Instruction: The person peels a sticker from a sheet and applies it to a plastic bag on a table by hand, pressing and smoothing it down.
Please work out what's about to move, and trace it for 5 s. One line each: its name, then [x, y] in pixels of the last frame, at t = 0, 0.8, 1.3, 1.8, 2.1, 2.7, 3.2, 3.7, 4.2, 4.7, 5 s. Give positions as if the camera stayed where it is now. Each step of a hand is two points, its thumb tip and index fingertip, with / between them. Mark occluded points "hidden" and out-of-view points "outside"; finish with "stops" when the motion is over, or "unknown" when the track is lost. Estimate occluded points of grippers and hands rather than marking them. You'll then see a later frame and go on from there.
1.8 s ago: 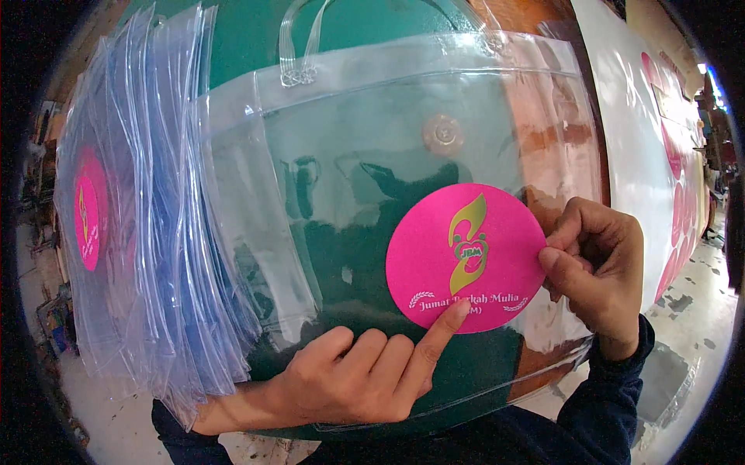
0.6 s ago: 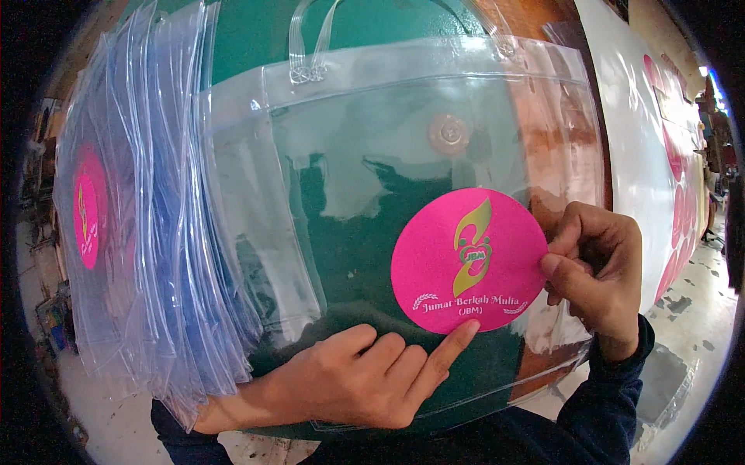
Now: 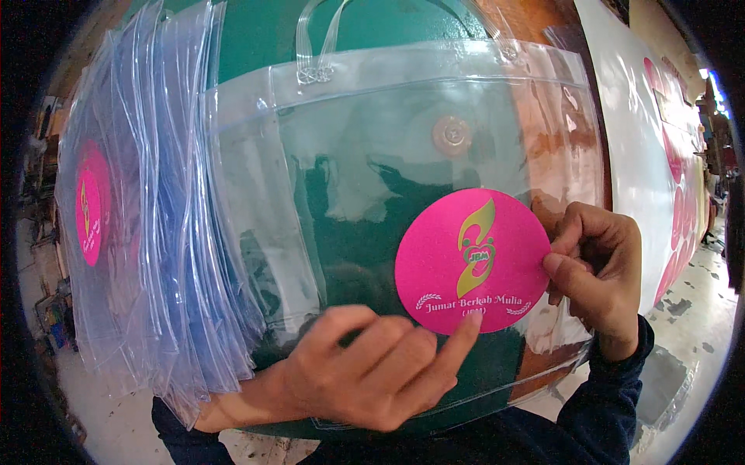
left hand: [431, 367]/[467, 329] [459, 351]/[453, 237] [440, 303]/[422, 193] [435, 313]/[433, 209] [436, 310]/[466, 209] [421, 304]/[469, 199] [415, 311]/[474, 222] [413, 316]/[467, 256] [434, 324]/[443, 249] [438, 315]/[387, 219] [444, 321]/[408, 224]

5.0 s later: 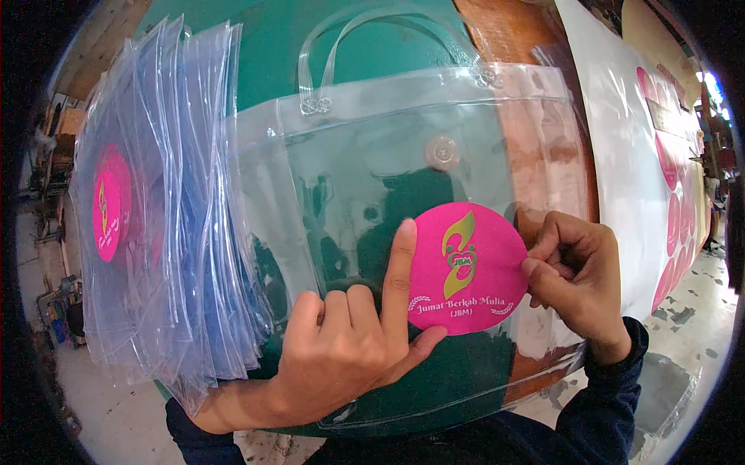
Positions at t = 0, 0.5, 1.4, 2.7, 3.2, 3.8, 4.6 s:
left hand: [437, 324]/[402, 232] [442, 331]/[461, 250] [436, 349]/[486, 326] [429, 341]/[474, 295] [437, 341]/[483, 312] [431, 345]/[488, 334] [418, 351]/[488, 314]

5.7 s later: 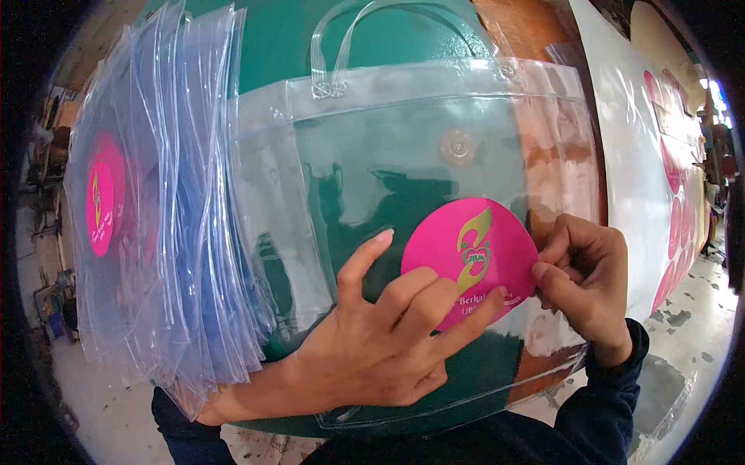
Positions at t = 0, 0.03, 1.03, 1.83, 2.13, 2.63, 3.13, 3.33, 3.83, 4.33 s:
left hand: [425, 355]/[494, 314] [425, 355]/[494, 314] [428, 352]/[498, 314] [434, 356]/[499, 311] [435, 356]/[500, 310] [437, 351]/[493, 304] [437, 349]/[495, 306] [437, 350]/[495, 308] [436, 338]/[489, 287] [440, 334]/[498, 305]

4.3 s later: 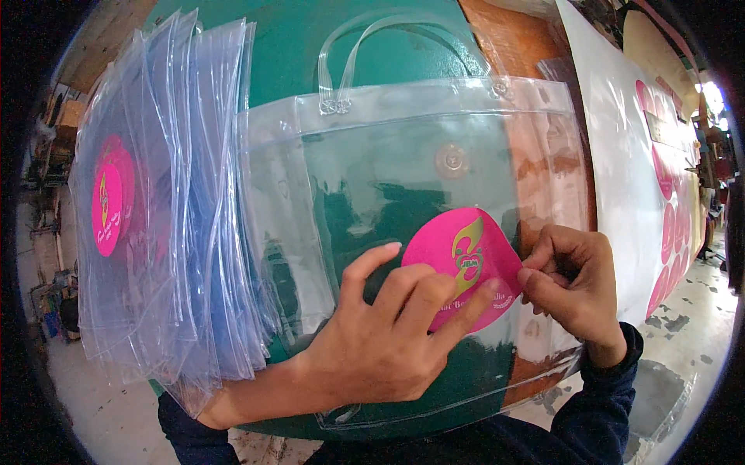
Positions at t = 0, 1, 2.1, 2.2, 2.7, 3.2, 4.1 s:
left hand: [435, 338]/[491, 309] [433, 291]/[465, 201] [448, 309]/[492, 280] [447, 305]/[495, 268] [449, 315]/[494, 279] [426, 298]/[479, 241] [448, 310]/[494, 286]

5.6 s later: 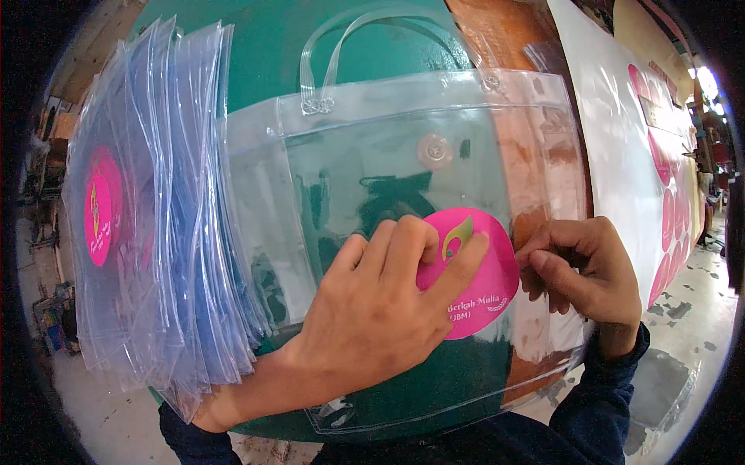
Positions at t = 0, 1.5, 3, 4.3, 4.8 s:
left hand: [425, 305]/[485, 252] [421, 302]/[485, 259] [427, 307]/[494, 231] [445, 328]/[503, 318] [435, 334]/[455, 308]
right hand: [529, 253]/[522, 267] [529, 250]/[533, 270] [532, 242]/[531, 268] [555, 173]/[538, 200] [554, 177]/[540, 207]

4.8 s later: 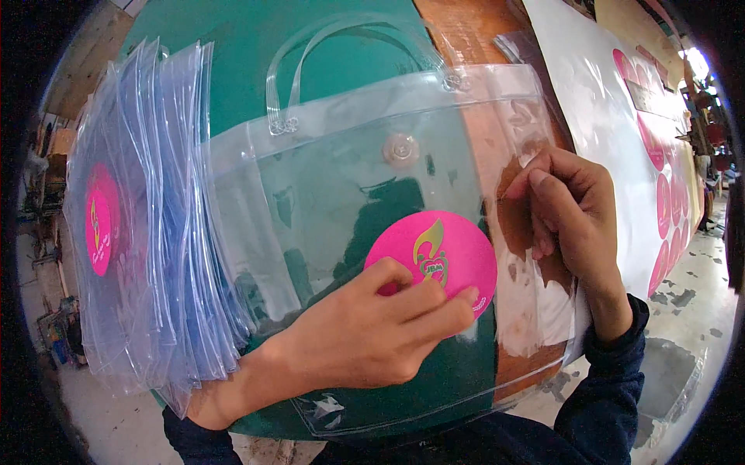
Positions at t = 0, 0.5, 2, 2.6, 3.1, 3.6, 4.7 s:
left hand: [420, 331]/[440, 305] [446, 322]/[463, 241] [439, 332]/[463, 300] [457, 258]/[502, 216] [463, 263]/[535, 195] [479, 261]/[544, 195] [483, 253]/[551, 210]
right hand: [531, 166]/[519, 198] [523, 163]/[513, 190] [538, 176]/[518, 188] [555, 161]/[532, 143] [547, 167]/[527, 149] [543, 164]/[526, 150] [530, 179]/[519, 160]

